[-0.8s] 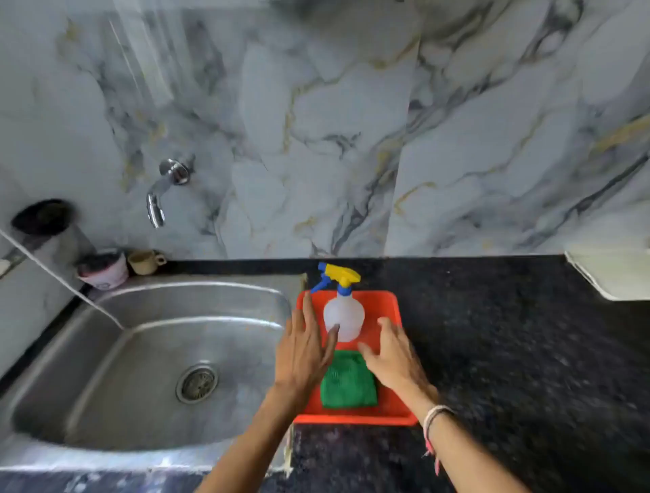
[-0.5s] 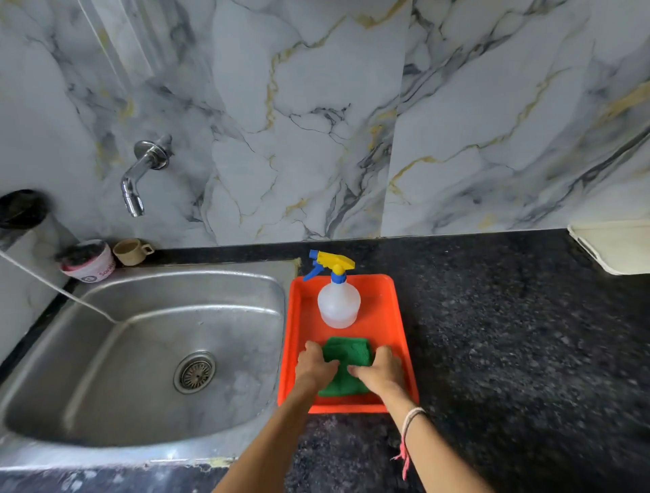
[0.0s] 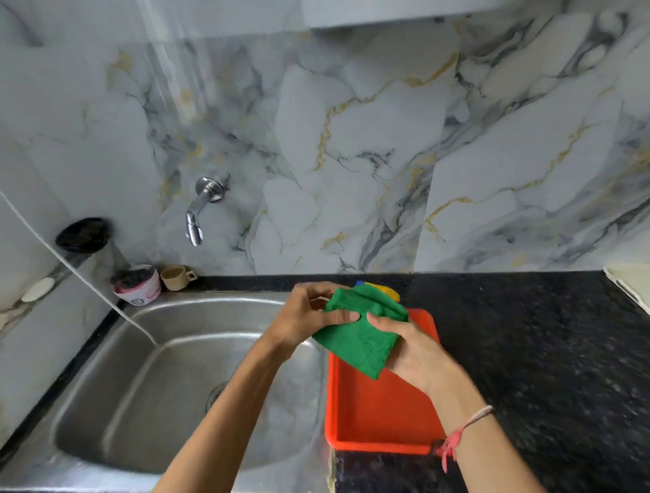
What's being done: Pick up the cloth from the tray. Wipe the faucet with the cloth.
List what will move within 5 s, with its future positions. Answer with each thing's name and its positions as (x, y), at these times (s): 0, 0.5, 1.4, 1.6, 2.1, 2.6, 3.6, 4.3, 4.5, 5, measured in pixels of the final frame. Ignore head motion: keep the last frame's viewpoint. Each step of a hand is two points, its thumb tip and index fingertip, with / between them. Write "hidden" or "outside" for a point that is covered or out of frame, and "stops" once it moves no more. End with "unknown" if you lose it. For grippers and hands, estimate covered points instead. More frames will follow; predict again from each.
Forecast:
green cloth: (362, 329) (227, 231) (189, 192) (212, 205) (196, 204) (169, 186) (200, 230) (184, 236) (182, 206) (174, 204)
left hand: (356, 317)/(355, 299) (149, 178)/(153, 166) (168, 132)/(149, 101) stops
right hand: (364, 316)/(353, 296) (241, 233)/(249, 225) (216, 217)/(198, 183) (222, 218)/(226, 196) (205, 215)/(204, 209) (170, 203)/(184, 178) (214, 224)/(229, 221) (209, 217)/(195, 232) (212, 189)/(213, 192) (173, 232)/(188, 205)

